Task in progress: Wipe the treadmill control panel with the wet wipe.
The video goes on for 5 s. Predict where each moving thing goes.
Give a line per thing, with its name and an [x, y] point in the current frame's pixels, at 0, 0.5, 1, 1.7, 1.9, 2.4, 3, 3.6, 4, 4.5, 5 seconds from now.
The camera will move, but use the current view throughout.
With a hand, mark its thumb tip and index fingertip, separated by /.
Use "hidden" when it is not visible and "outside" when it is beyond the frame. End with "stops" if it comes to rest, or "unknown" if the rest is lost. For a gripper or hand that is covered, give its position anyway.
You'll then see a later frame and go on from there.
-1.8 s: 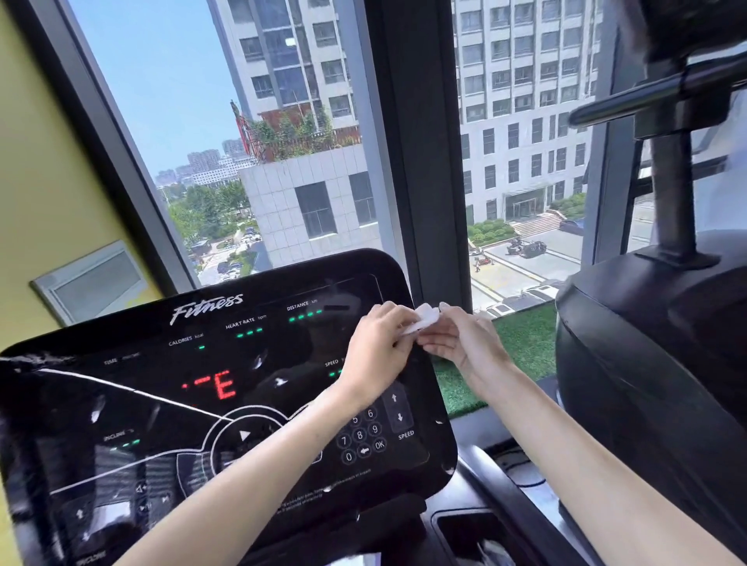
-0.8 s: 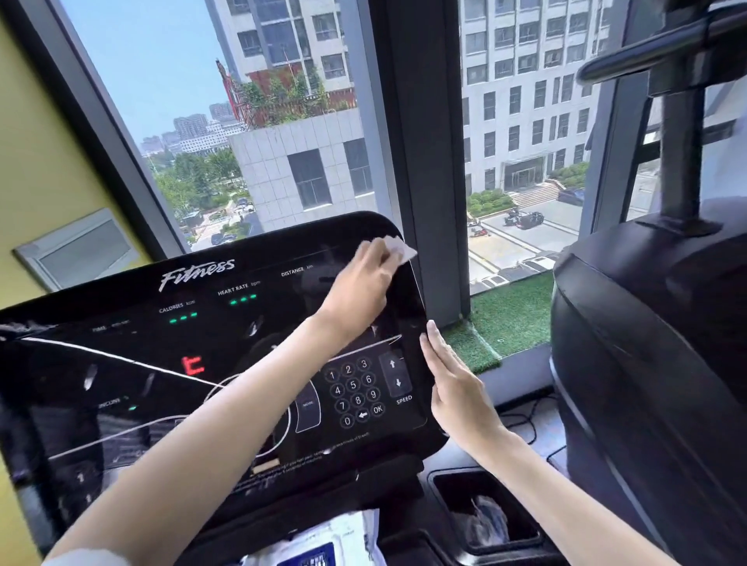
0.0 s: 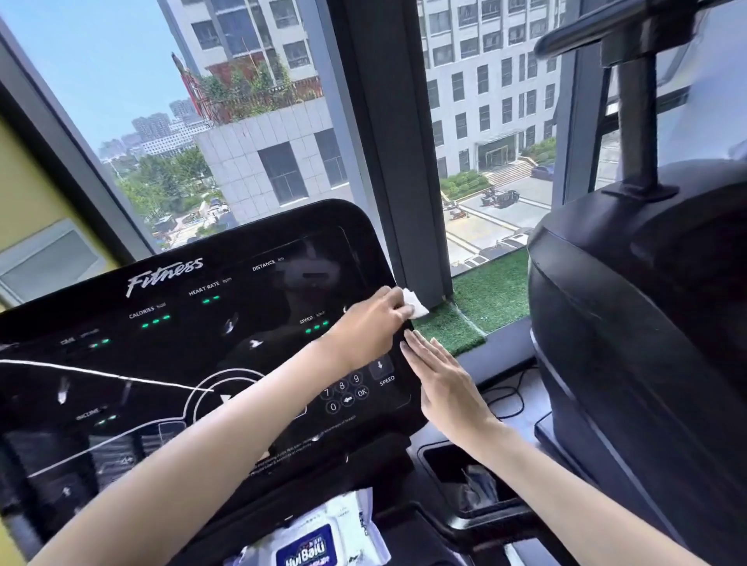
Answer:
folded white wet wipe: [413, 305] [401, 288] [383, 275] [420, 332] [402, 305] [430, 354] [438, 378] [439, 395] [439, 402] [427, 424] [439, 408]
left hand: [386, 319]/[410, 308] [377, 315]/[397, 296] [365, 308]/[382, 288] [392, 357]/[416, 337] [380, 341]/[398, 316] [401, 368]/[425, 351] [409, 393]/[438, 377] [407, 404]/[437, 400] [412, 406]/[422, 406] [411, 416]/[415, 423] [401, 414]/[432, 414]
right hand: [432, 387]/[408, 343] [434, 390]/[410, 346] [431, 391]/[407, 345] [456, 434]/[429, 393] [456, 436]/[428, 394] [458, 438]/[432, 395] [444, 406]/[454, 371] [450, 412]/[463, 365] [452, 409]/[455, 366] [463, 412]/[455, 363] [448, 407]/[450, 365]

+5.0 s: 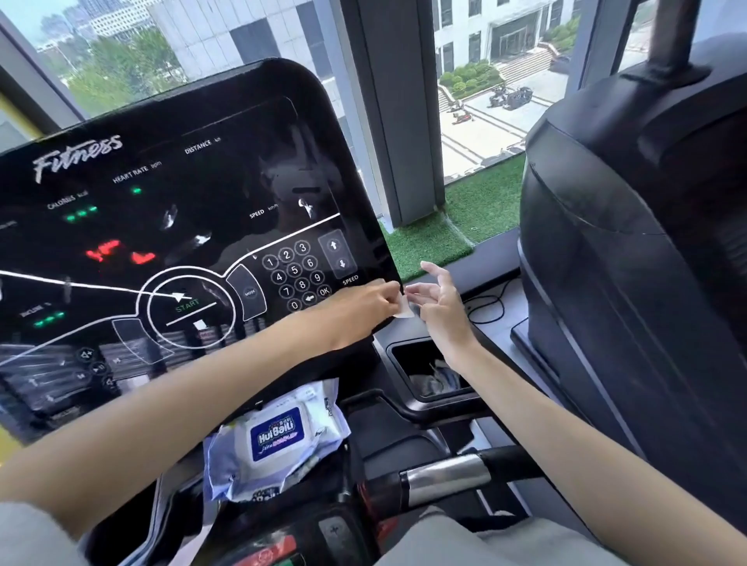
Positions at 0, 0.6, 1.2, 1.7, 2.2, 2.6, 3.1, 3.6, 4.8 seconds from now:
folded white wet wipe: [403, 307] [309, 341] [164, 411] [81, 458] outside outside outside outside outside
left hand: [364, 313]/[396, 313] [271, 350]/[317, 338] [120, 422]/[174, 407] [25, 473]/[89, 447] outside outside/[2, 371] outside outside [4, 280]/outside
right hand: [413, 306]/[418, 266] [368, 344]/[340, 302] [218, 409]/[183, 401] [188, 418]/[159, 418] [175, 409]/[153, 418] outside/[10, 350] [119, 302]/[64, 280] [116, 268]/[73, 239] [154, 283]/[79, 242]

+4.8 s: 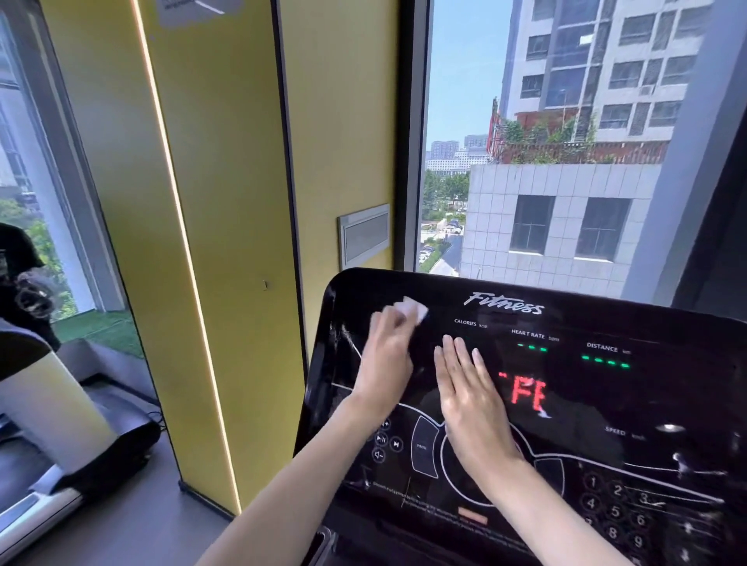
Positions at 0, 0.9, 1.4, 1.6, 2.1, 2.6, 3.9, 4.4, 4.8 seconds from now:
folded white wet wipe: [411, 309] [402, 305] [425, 311] [437, 313] [406, 307] [503, 328] [586, 352] [561, 327] [630, 372]
left hand: [392, 344]/[413, 307] [400, 343]/[407, 300] [401, 363]/[425, 311] [411, 367]/[434, 312] [399, 349]/[406, 305] [476, 363]/[500, 323] [538, 383]/[582, 345] [526, 363]/[567, 330] [565, 364]/[632, 367]
right hand: [469, 412]/[450, 351] [458, 399]/[448, 349] [580, 444]/[556, 370] [596, 456]/[573, 378] [600, 459]/[578, 383] [600, 460]/[576, 383] [661, 492]/[636, 399] [644, 497]/[624, 409] [640, 493]/[621, 409]

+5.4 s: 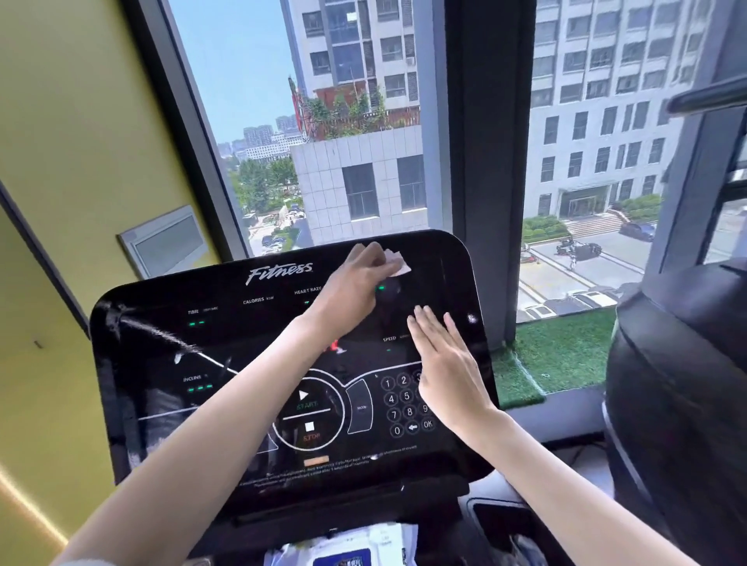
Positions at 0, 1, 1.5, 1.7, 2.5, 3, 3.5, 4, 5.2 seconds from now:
folded white wet wipe: [396, 263] [386, 260] [400, 313] [313, 270] [143, 333] [203, 352] [129, 378] [222, 356] [246, 353]
left hand: [359, 279]/[397, 264] [364, 291]/[390, 264] [361, 337]/[398, 310] [302, 317]/[320, 268] [136, 371]/[141, 331] [189, 390]/[199, 355] [137, 402]/[134, 372] [224, 388]/[223, 357] [223, 388]/[244, 351]
right hand: [436, 372]/[417, 318] [450, 413]/[431, 359] [421, 416]/[400, 358] [410, 409]/[385, 356] [330, 420]/[293, 363] [310, 394]/[294, 359] [314, 392]/[295, 359] [311, 392]/[294, 361] [323, 411]/[299, 365]

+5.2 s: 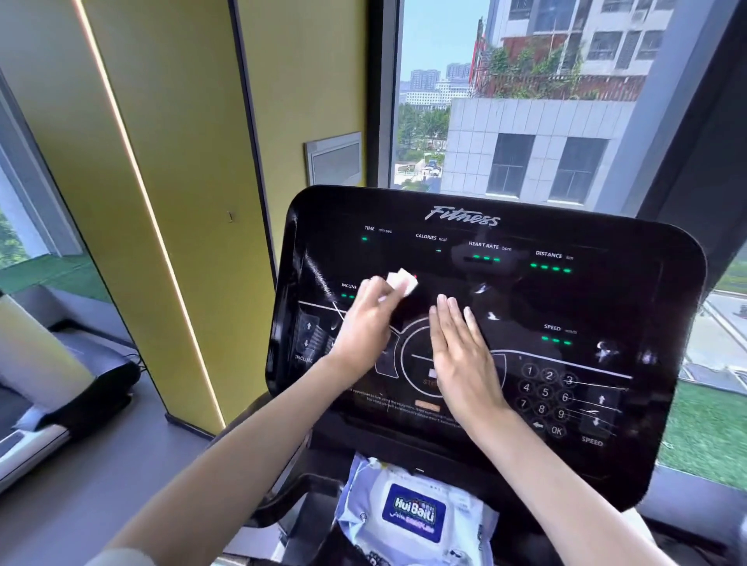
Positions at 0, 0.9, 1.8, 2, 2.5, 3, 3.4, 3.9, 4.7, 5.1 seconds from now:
folded white wet wipe: [403, 282] [463, 292] [494, 292] [474, 266] [518, 308] [485, 268] [469, 276] [525, 312] [552, 279] [616, 361]
left hand: [373, 306]/[401, 280] [425, 315]/[460, 287] [460, 307]/[490, 293] [441, 287]/[468, 267] [472, 322]/[515, 306] [444, 294]/[480, 271] [444, 308]/[478, 279] [472, 321]/[521, 306] [517, 306]/[553, 286] [552, 360]/[608, 358]
right hand: [450, 366]/[444, 314] [535, 383]/[523, 336] [540, 386]/[524, 334] [542, 387]/[523, 335] [559, 411]/[545, 343] [555, 403]/[544, 345] [558, 396]/[546, 344] [561, 408]/[549, 344] [607, 455]/[601, 390] [607, 454]/[599, 396]

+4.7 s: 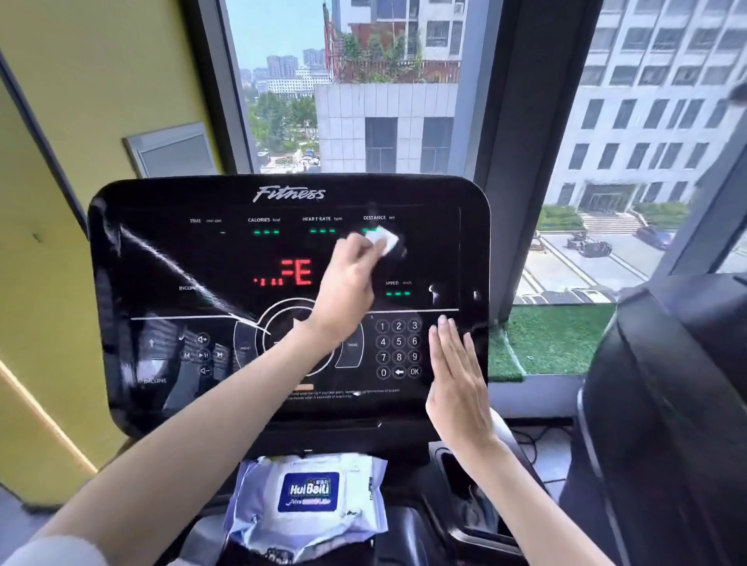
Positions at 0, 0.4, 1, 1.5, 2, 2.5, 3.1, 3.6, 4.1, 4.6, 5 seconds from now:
folded white wet wipe: [382, 240] [443, 299] [443, 306] [428, 283] [417, 324] [263, 266] [352, 258] [285, 217] [368, 216] [435, 288] [441, 316]
left hand: [358, 271]/[384, 246] [397, 312]/[437, 299] [401, 316]/[438, 308] [389, 299]/[426, 283] [405, 317]/[413, 295] [260, 263]/[261, 264] [335, 273]/[352, 249] [282, 230]/[284, 206] [362, 232]/[371, 207] [399, 315]/[433, 291] [404, 350]/[440, 323]
right hand: [452, 379]/[439, 327] [453, 378]/[439, 332] [450, 380]/[439, 334] [450, 368]/[436, 334] [421, 330]/[428, 300] [405, 364]/[394, 335] [410, 371]/[398, 327] [414, 371]/[400, 326] [430, 373]/[416, 331] [453, 408]/[439, 377] [445, 453]/[426, 415]

